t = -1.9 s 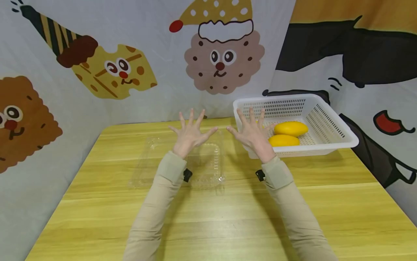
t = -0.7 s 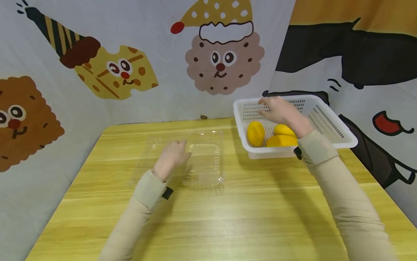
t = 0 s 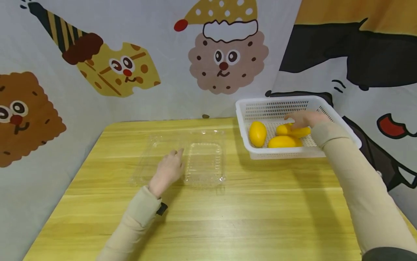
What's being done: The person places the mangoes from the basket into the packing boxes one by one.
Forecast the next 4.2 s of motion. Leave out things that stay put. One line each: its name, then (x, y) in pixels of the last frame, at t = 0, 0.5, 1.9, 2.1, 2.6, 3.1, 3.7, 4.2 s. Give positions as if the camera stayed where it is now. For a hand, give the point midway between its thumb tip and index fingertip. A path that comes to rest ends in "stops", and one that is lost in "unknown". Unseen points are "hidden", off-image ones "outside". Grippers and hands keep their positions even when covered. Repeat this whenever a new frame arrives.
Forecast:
yellow mango: (293, 130) (291, 132) (264, 111) (246, 111) (207, 132) (202, 148) (196, 151) (196, 150)
right hand: (288, 124) (291, 130) (261, 109) (243, 109) (205, 127) (198, 146) (197, 149) (206, 132)

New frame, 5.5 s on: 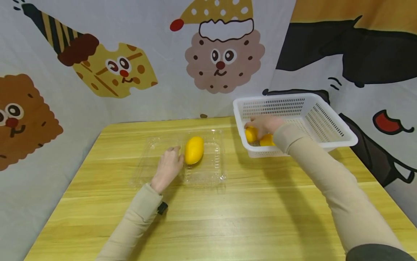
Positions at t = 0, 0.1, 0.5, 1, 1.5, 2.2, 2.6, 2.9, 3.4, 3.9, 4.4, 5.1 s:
yellow mango: (254, 133) (254, 133) (254, 134) (255, 133) (257, 118) (228, 115) (210, 130) (209, 140) (208, 146) (210, 153) stops
right hand: (254, 134) (254, 135) (255, 139) (252, 133) (251, 116) (224, 111) (208, 124) (207, 130) (208, 137) (212, 135) (224, 121) (269, 137)

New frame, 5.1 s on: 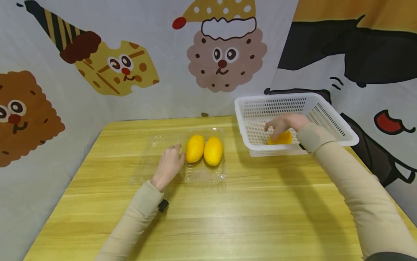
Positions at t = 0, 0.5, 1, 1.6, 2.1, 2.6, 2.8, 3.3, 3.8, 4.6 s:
yellow mango: (280, 138) (280, 138) (278, 139) (263, 127) (241, 130) (212, 148) (205, 156) (201, 166) (200, 170) (196, 171)
left hand: (183, 150) (183, 150) (183, 150) (183, 150) (183, 150) (183, 150) (183, 150) (183, 149) (183, 149) (144, 150)
right hand: (270, 136) (278, 142) (274, 140) (261, 131) (239, 134) (210, 150) (204, 157) (198, 168) (201, 163) (223, 149)

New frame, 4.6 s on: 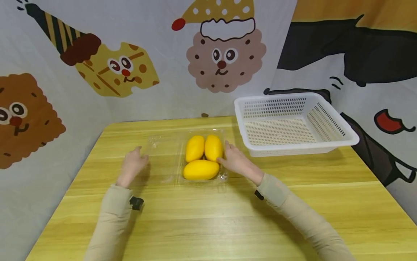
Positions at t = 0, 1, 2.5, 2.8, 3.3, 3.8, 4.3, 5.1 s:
clear plastic clamshell box: (184, 157) (178, 156) (197, 156) (197, 156) (198, 156) (198, 156) (198, 156) hidden
left hand: (144, 151) (133, 132) (185, 145) stops
right hand: (223, 149) (217, 152) (218, 132) (214, 134) (213, 135) (213, 134) (217, 140) unknown

